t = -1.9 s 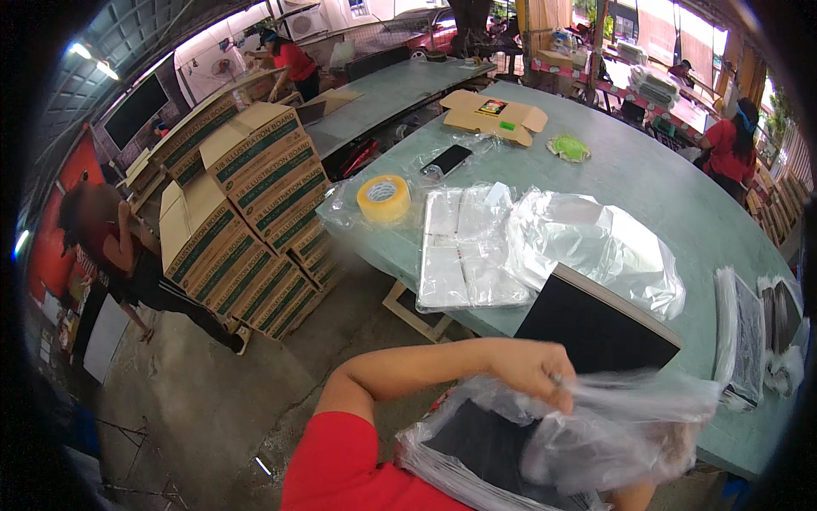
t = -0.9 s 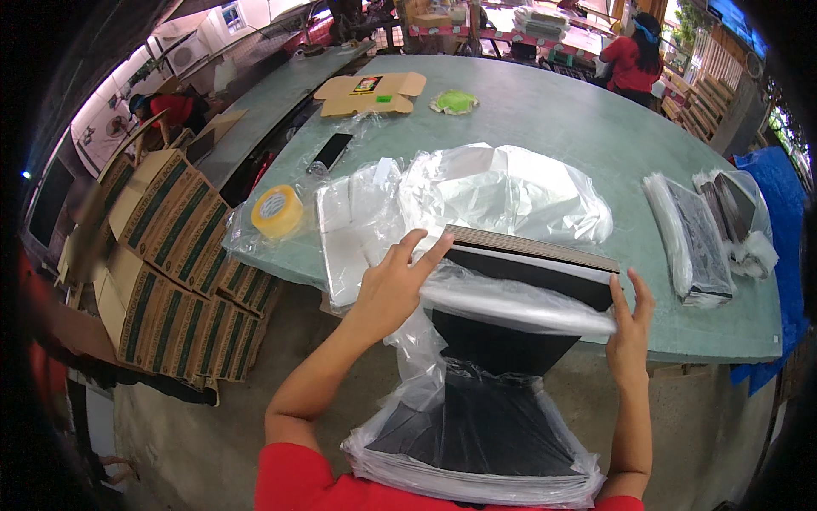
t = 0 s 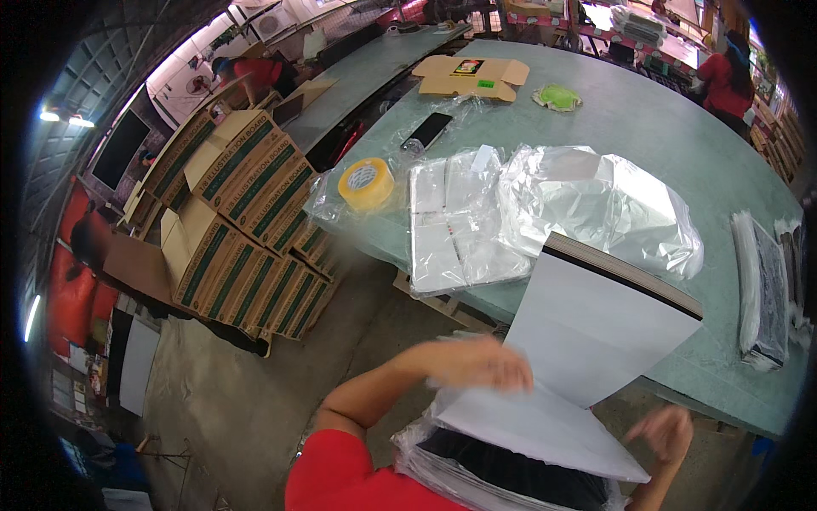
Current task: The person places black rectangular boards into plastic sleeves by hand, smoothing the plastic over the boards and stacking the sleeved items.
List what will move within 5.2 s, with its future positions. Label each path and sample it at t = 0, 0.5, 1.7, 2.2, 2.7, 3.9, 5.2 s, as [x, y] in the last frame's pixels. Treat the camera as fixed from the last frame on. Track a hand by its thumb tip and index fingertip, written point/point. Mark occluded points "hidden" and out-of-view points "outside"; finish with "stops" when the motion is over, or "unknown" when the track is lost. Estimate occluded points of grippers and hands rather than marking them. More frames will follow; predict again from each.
black and white board: [594, 322] [594, 322] [594, 322] [594, 322] [594, 322] [594, 322] [593, 345]
clear plastic sleeve: [457, 347] [463, 338] [564, 374] [564, 376] [573, 374] [628, 428] [620, 321]
left hand: [509, 387]/[517, 384] [585, 384]/[591, 366] [548, 352]/[545, 346] [537, 350]/[534, 344] [530, 339]/[524, 341] [562, 401]/[552, 408] [498, 274]/[526, 257]
right hand: [661, 425]/[639, 422] [560, 395]/[561, 385] [596, 369]/[601, 344] [597, 355]/[595, 359] [620, 360]/[604, 377] [631, 463]/[608, 463] [690, 372]/[696, 328]

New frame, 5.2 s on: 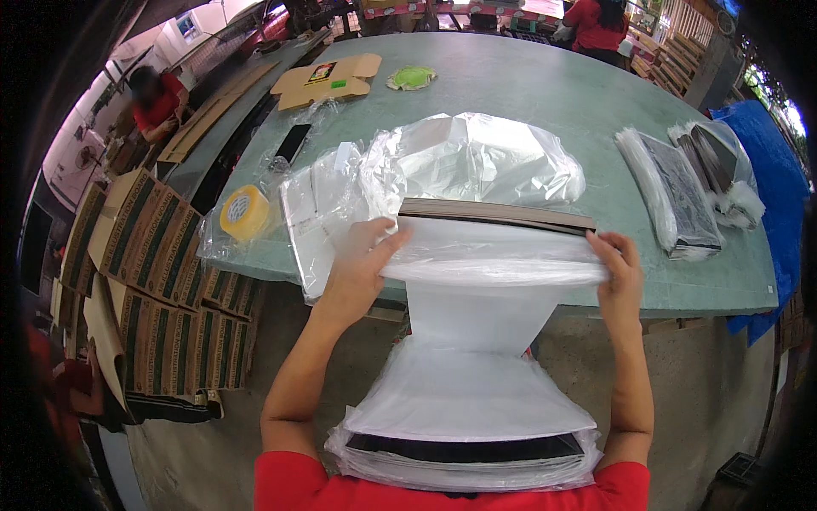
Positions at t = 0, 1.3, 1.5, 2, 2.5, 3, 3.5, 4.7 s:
black and white board: [485, 291] [463, 433] [461, 421] [468, 391] stops
clear plastic sleeve: [492, 258] [462, 427] [457, 417] [468, 391] stops
left hand: [367, 257]/[385, 231] [389, 438]/[388, 429] [389, 382]/[391, 383] [408, 364]/[406, 349] [448, 333]/[448, 321] [529, 206]/[538, 186] [545, 187]/[542, 172] [512, 104]/[498, 95]
right hand: [605, 283]/[591, 240] [555, 386]/[555, 384] [547, 362]/[550, 365] [559, 347]/[552, 348] [537, 391]/[509, 376] [616, 238]/[613, 224] [573, 184]/[566, 187] [596, 190]/[598, 187]

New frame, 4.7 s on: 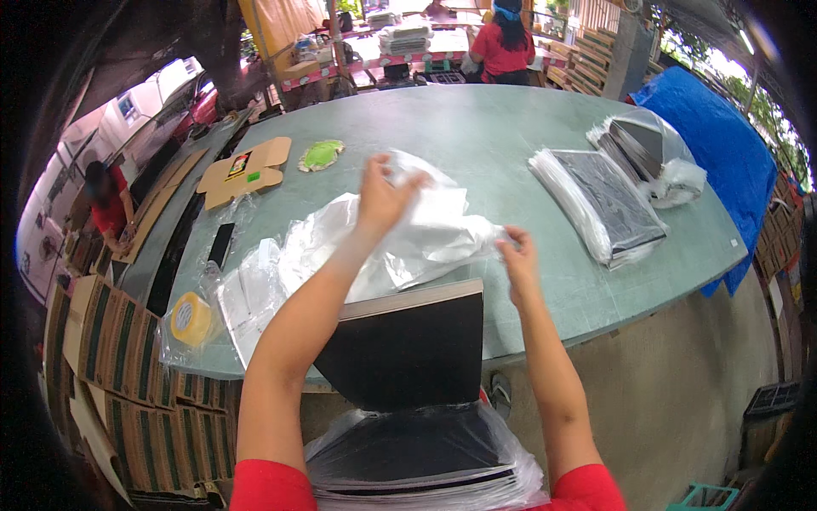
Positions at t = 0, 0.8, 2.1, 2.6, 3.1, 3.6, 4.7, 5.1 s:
bunch of plastic sleeves: [428, 224] [408, 225] [338, 379] [363, 361] [376, 373] [362, 370] [282, 434] [279, 411]
clear plastic sleeve: hidden hidden hidden hidden hidden hidden [356, 376] [409, 374]
left hand: [400, 174]/[387, 167] [460, 250]/[446, 232] [298, 365]/[309, 358] [321, 312]/[319, 296] [383, 358]/[382, 344] [416, 395]/[406, 366] [272, 378]/[270, 378] [392, 402]/[393, 399]
right hand: [502, 237]/[506, 232] [484, 246]/[485, 247] [410, 371]/[392, 336] [424, 368]/[416, 361] [427, 378]/[426, 375] [419, 382]/[422, 381] [443, 355]/[445, 383] [411, 400]/[403, 361]

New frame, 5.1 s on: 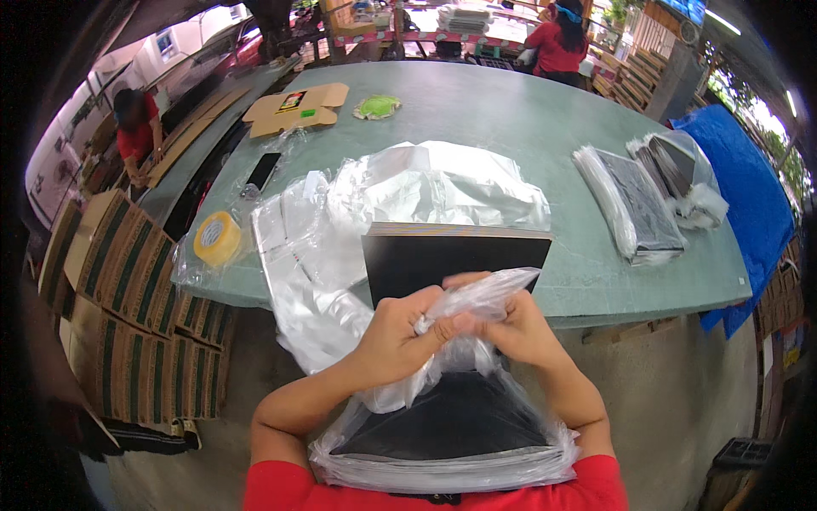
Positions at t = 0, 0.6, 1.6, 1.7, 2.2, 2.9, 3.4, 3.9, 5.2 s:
black and white board: [453, 275] [453, 275] [443, 317] [444, 319] [438, 315] [449, 371] [445, 430] stops
bunch of plastic sleeves: [329, 326] [365, 335] [346, 332] [345, 339] [343, 340] [328, 384] [334, 394] [372, 358] [460, 357]
clear plastic sleeve: [472, 304] [478, 367] [445, 311] [449, 306] [445, 284] [449, 370] [445, 430] stops
left hand: [459, 325]/[451, 328] [391, 399]/[402, 394] [335, 308]/[362, 273] [335, 310]/[357, 277] [340, 289]/[348, 277] [393, 369]/[386, 358] [371, 374]/[366, 367] [438, 338]/[435, 330] [461, 349]/[463, 308]
right hand: [478, 324]/[473, 288] [503, 383]/[502, 375] [567, 315]/[551, 274] [569, 314]/[560, 276] [575, 297]/[574, 270] [499, 367]/[501, 364] [531, 360]/[517, 365] [445, 386]/[441, 384] [464, 341]/[471, 340]

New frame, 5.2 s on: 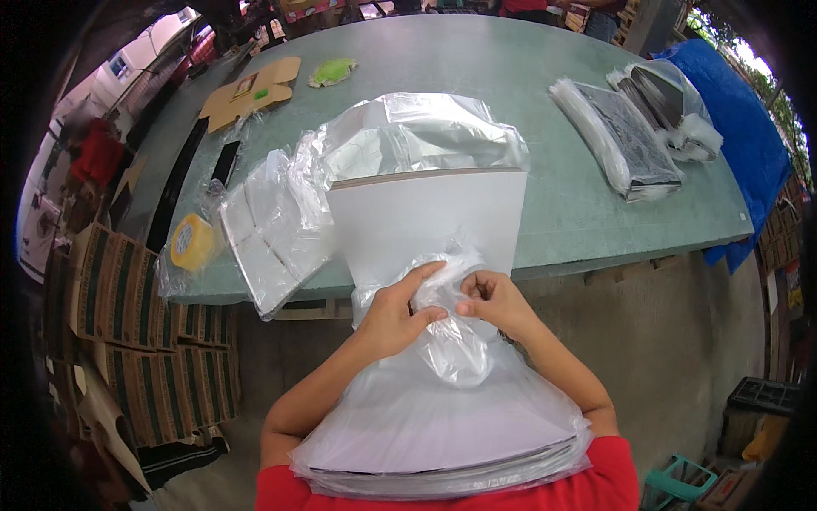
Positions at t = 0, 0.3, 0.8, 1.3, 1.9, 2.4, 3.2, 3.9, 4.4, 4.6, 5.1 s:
black and white board: [430, 236] [430, 236] [430, 236] [430, 236] [430, 236] [430, 236] [433, 256] [479, 335] [452, 421] [446, 420] [440, 407]
bunch of plastic sleeves: [447, 319] [380, 312] [270, 265] [289, 267] [364, 300] [315, 314] [325, 299] [335, 366] [328, 401] [335, 382] [354, 359]
clear plastic sleeve: hidden [480, 287] [437, 303] [419, 282] [418, 316] [449, 295] [430, 214] [485, 335] [451, 418] [445, 420] [440, 407]
left hand: [446, 311]/[443, 264] [325, 330]/[332, 317] [391, 301]/[388, 300] [287, 279]/[283, 275] [389, 258]/[400, 270] [367, 340]/[364, 334] [318, 218]/[331, 195] [364, 334]/[368, 331] [374, 364]/[371, 359] [372, 348]/[371, 347] [429, 425]/[435, 415]
right hand: [449, 301]/[458, 299] [543, 251]/[529, 243] [476, 275]/[472, 285] [480, 277]/[485, 301] [462, 328]/[473, 344] [521, 318]/[525, 296] [551, 213]/[530, 174] [504, 339]/[502, 330] [515, 322]/[513, 306] [510, 326]/[512, 315] [497, 437]/[453, 429]

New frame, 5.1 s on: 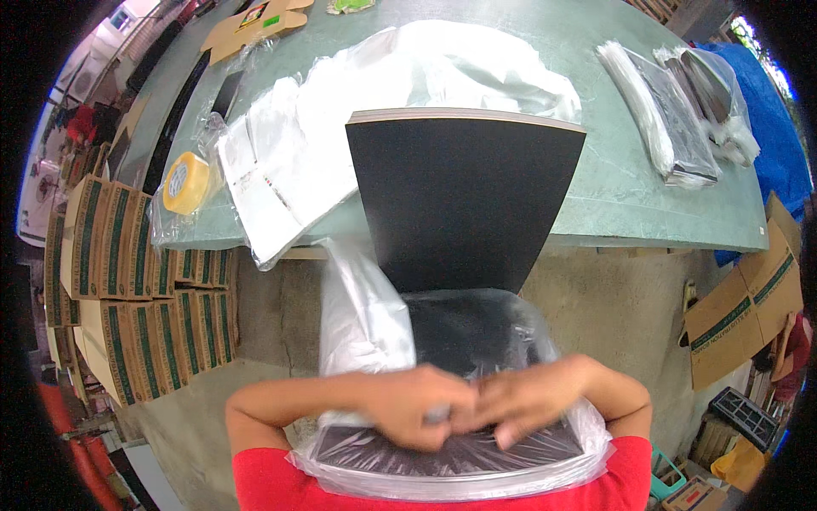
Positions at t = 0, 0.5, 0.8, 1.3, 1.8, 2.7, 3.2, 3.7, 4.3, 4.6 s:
bunch of plastic sleeves: [364, 326] [450, 288] [447, 249] [473, 248] [489, 264] [371, 290] [338, 259] [237, 286] [301, 258] [395, 322]
clear plastic sleeve: hidden hidden hidden hidden hidden [517, 261] [480, 263] [462, 252] [450, 244] [527, 235]
left hand: [443, 405]/[450, 395] [491, 261]/[491, 209] [433, 216]/[420, 189] [435, 236]/[422, 191] [437, 261]/[442, 243] [328, 287]/[327, 278] [446, 255]/[426, 257] [252, 257]/[243, 239] [473, 311]/[464, 276] [468, 258]/[460, 258]
right hand: [518, 431]/[469, 413] [468, 294]/[456, 272] [494, 293]/[497, 260] [505, 262]/[521, 269] [538, 227]/[525, 233] [591, 221]/[578, 221] [501, 226]/[489, 230] [555, 252]/[551, 255] [521, 294]/[513, 275] [530, 254]/[511, 251]

